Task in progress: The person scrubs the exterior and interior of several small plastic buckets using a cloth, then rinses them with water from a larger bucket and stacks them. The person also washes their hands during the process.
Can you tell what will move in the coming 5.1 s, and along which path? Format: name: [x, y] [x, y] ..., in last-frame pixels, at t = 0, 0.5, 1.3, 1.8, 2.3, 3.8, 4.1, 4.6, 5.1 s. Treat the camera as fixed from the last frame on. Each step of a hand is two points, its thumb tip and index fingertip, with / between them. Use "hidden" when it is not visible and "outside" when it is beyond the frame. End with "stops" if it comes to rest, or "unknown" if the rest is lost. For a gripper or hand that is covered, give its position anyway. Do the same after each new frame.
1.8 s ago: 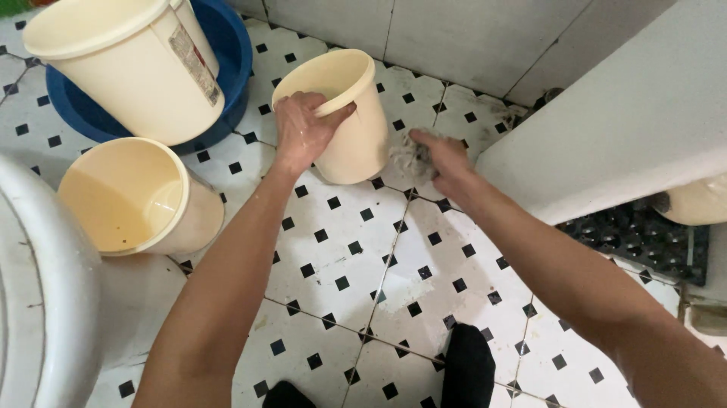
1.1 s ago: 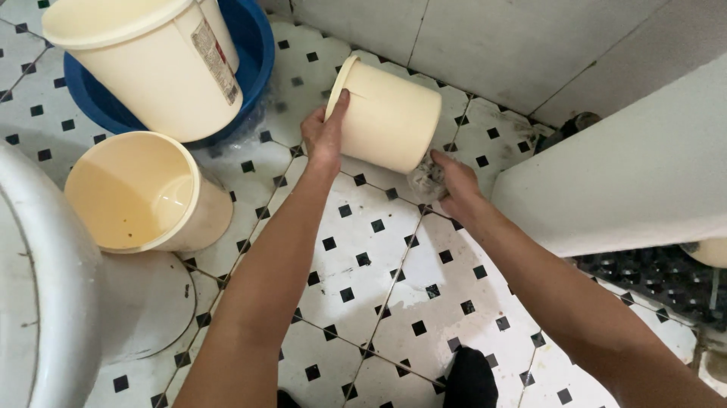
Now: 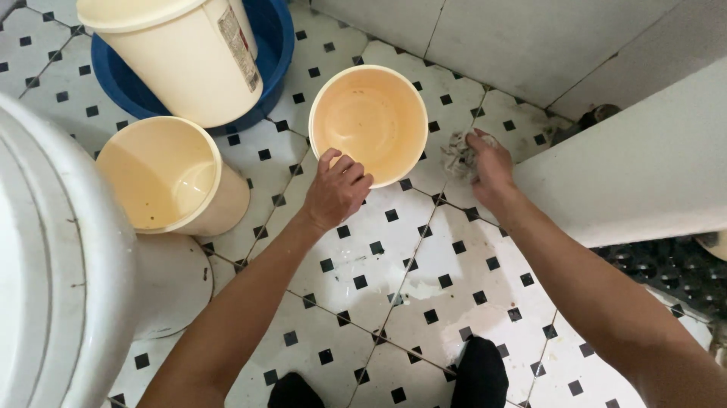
small cream plastic bucket with label: [368, 126] [375, 131] [409, 165] [409, 164] [411, 165] [401, 165] [401, 164] [405, 161] [407, 164]
gray cleaning cloth: [460, 155] [474, 101] [393, 208] [387, 193] [392, 189] [368, 185] [363, 191] [396, 200] hidden
left hand: [365, 184]/[363, 182] [348, 90]/[336, 76] [383, 111]/[375, 129] [383, 111]/[376, 129] [383, 115]/[374, 132] [370, 119]/[364, 125] [371, 117]/[364, 124] [364, 118]/[361, 130] [362, 119]/[360, 132]
right hand: [471, 136]/[470, 128] [481, 78]/[477, 68] [388, 207]/[383, 199] [396, 187]/[393, 177] [412, 188]/[409, 178] [375, 200]/[376, 177] [370, 197]/[372, 161] [392, 193]/[395, 188] [370, 193]/[365, 180]

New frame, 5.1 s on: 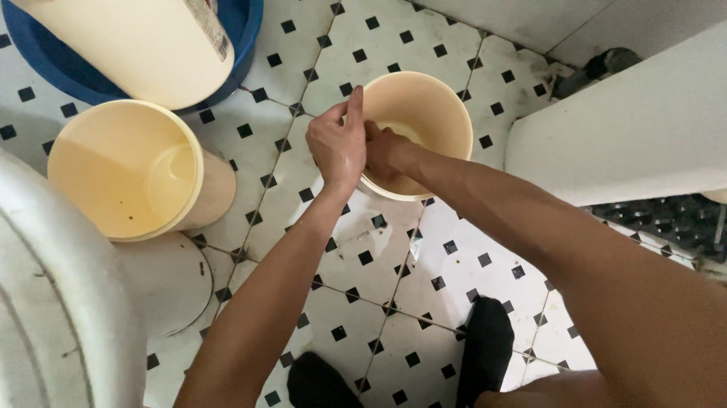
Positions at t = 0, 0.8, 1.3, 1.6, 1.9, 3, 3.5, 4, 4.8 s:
small cream plastic bucket with label: [412, 136] [406, 145] [419, 153] [415, 155] [417, 160] [395, 133] [389, 152] [384, 154] [378, 146]
gray cleaning cloth: hidden hidden [379, 155] [370, 175] [390, 203] [414, 90] [442, 95] [373, 137] hidden
left hand: [358, 88]/[354, 101] [378, 86]/[368, 102] [395, 105]/[383, 105] [384, 100]/[374, 104] [390, 104]/[380, 112] [379, 110]/[346, 81] [352, 95]/[341, 135] [344, 74]/[342, 114] [329, 98]/[324, 123]
right hand: [366, 166]/[359, 151] [381, 194]/[373, 186] [395, 170]/[382, 153] [381, 191]/[364, 175] [379, 187]/[371, 175] [434, 75]/[415, 92] [463, 98]/[458, 74] [377, 142]/[381, 100] [411, 101]/[404, 107]

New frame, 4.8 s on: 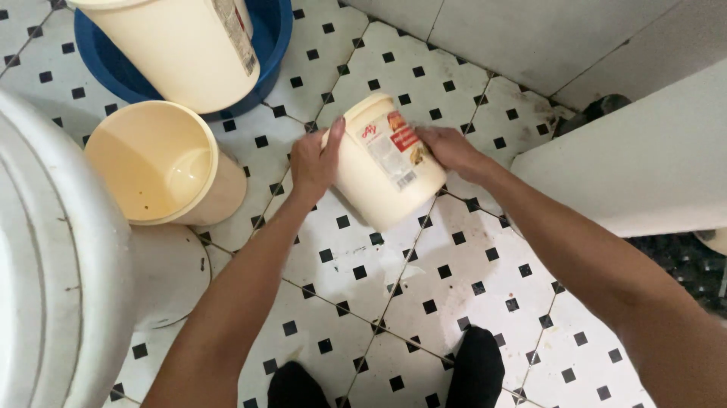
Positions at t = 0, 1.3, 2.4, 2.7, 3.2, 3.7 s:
small cream plastic bucket with label: [384, 162] [397, 176] [348, 116] [351, 129] [350, 145] [354, 133]
gray cleaning cloth: hidden [407, 109] [401, 186] [419, 168] [407, 146] hidden
left hand: [342, 114]/[337, 138] [348, 109]/[350, 143] [275, 71]/[294, 114] [284, 100]/[291, 124] [299, 129]/[308, 140] [288, 116]/[300, 135]
right hand: [419, 124]/[413, 131] [405, 112]/[395, 126] [413, 173]/[400, 143] [403, 185]/[414, 155] [408, 164]/[394, 128] [389, 66]/[380, 74]

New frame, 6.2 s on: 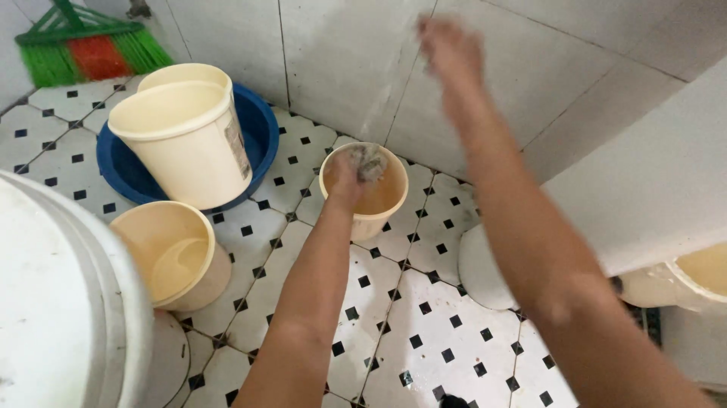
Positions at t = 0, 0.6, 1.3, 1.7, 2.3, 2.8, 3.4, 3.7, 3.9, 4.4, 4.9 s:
gray cleaning cloth: [368, 163] [346, 184] [348, 193] [348, 189] [348, 189] [344, 185] [350, 186] [350, 177] [351, 174] [354, 179] [353, 182]
left hand: [346, 147]/[366, 148] [318, 172]/[326, 172] [332, 167]/[348, 170] [333, 163]/[349, 162] [330, 170]/[346, 173] [383, 189]/[370, 170] [334, 167]/[346, 169] [335, 161]/[350, 158] [336, 155]/[344, 154] [331, 163]/[348, 163] [337, 152]/[351, 153]
right hand: [403, 69]/[399, 66] [346, 166]/[336, 166] [354, 174]/[350, 166] [351, 172]/[341, 172] [348, 159]/[342, 159] [333, 155]/[327, 158] [350, 160]/[346, 167] [361, 148]/[359, 142] [364, 153]/[350, 153] [362, 150]/[350, 151] [359, 135]/[354, 156]

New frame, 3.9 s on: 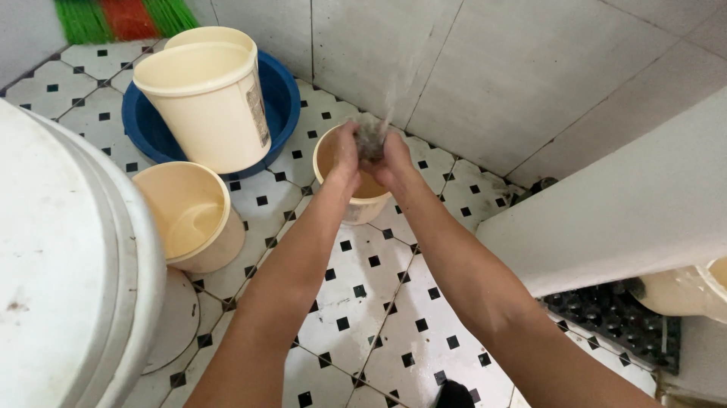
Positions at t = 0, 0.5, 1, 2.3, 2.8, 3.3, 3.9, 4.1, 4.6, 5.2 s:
small cream plastic bucket with label: [358, 175] [358, 175] [358, 175] [374, 179] [369, 187] [364, 177] [363, 167] [362, 169] [365, 151] [330, 152]
gray cleaning cloth: [370, 139] [372, 146] [371, 147] [616, 292] stops
left hand: [356, 125]/[364, 126] [350, 134]/[367, 135] [357, 123]/[371, 126] [351, 132]/[345, 116] [334, 163]/[324, 168] [337, 183]/[340, 179] [344, 169]/[309, 140] [350, 194]/[336, 176] [335, 118]/[332, 131] [276, 163]/[290, 174]
right hand: [384, 125]/[369, 125] [383, 121]/[370, 122] [380, 103]/[374, 125] [486, 276]/[477, 271] [397, 102]/[368, 113] [400, 114]/[376, 123] [404, 108]/[374, 117] [406, 105]/[375, 112] [415, 93]/[383, 103] [413, 79]/[378, 90]

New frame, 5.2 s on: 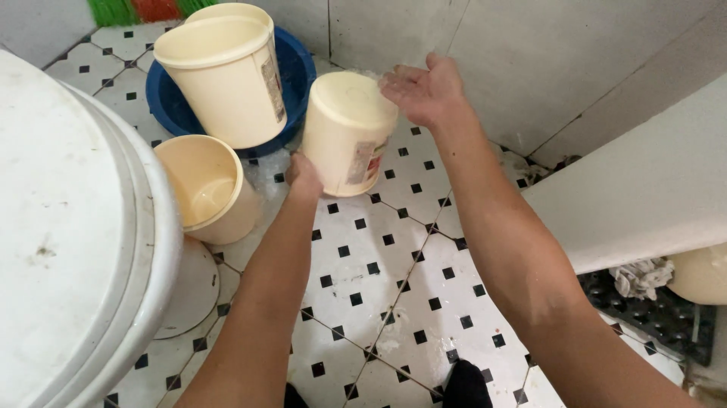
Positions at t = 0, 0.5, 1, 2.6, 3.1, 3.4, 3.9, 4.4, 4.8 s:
small cream plastic bucket with label: [346, 134] [365, 137] [394, 150] [374, 137] [384, 143] [415, 183] [384, 144] [404, 216] [553, 326]
small cream plastic bucket with dark specks: [206, 189] [206, 189] [206, 189] [206, 189] [206, 189] [206, 189] [206, 189] [261, 177] [411, 169]
left hand: [293, 145]/[307, 156] [388, 154]/[381, 144] [362, 137]/[364, 130] [364, 135]/[339, 110] [360, 127]/[360, 133] [373, 149]/[382, 162] [277, 154]/[252, 141] [316, 194]/[307, 165] [428, 207]/[434, 184]
right hand: [432, 57]/[395, 69] [437, 50]/[400, 63] [423, 73]/[394, 85] unknown

